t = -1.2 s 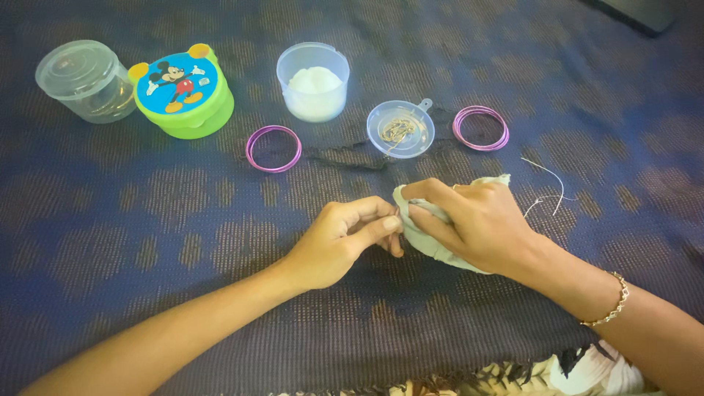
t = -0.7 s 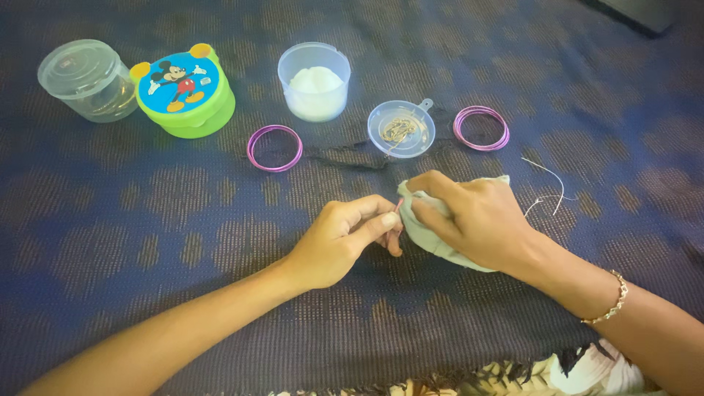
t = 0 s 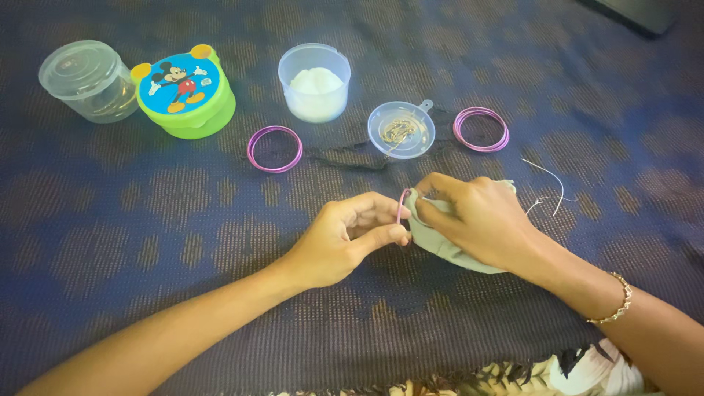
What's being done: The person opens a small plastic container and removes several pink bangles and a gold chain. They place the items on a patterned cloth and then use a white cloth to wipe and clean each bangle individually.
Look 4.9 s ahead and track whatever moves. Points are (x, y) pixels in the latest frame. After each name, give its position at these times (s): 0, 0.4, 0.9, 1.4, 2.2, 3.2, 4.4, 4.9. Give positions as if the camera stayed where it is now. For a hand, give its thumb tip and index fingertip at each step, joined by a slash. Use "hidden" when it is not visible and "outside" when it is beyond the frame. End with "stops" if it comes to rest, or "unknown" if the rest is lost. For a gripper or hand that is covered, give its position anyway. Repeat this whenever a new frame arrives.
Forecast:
white cloth: (444, 238) (439, 236) (440, 242) (479, 209) (498, 251) (493, 252) (505, 238) (418, 236)
pink bangle: (401, 210) (406, 230) (402, 236) (363, 222) stops
pink bangle: hidden hidden hidden hidden hidden hidden (415, 169) (397, 199)
left hand: (397, 234)/(406, 218) (394, 222)/(405, 223) (394, 224)/(404, 225) (376, 256)/(366, 251) (462, 123)/(470, 102) (470, 151)/(465, 146) (402, 193)/(404, 187) (381, 239)/(392, 232)
right hand: (420, 211)/(422, 195) (416, 208)/(410, 190) (417, 217)/(409, 199) (465, 156)/(460, 140) (457, 224)/(466, 224) (448, 229)/(466, 221) (458, 208)/(462, 208) (392, 217)/(396, 198)

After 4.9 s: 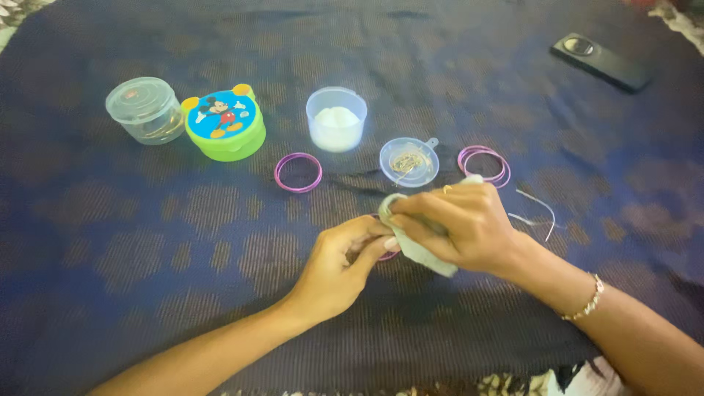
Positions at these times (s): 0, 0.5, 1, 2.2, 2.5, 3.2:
white cloth: (424, 240) (427, 239) (459, 214) (435, 238) stops
pink bangle: (405, 208) (390, 232) (395, 223) (402, 228) (398, 231) (404, 230)
left hand: (390, 244)/(399, 238) (377, 239)/(384, 233) (391, 262)/(400, 253) (384, 255)/(390, 252) (386, 260)/(392, 254) (391, 262)/(399, 256)
right hand: (401, 223)/(405, 207) (406, 232)/(411, 210) (421, 229)/(413, 220) (411, 239)/(403, 228) (412, 213)/(410, 193) (420, 209)/(421, 191)

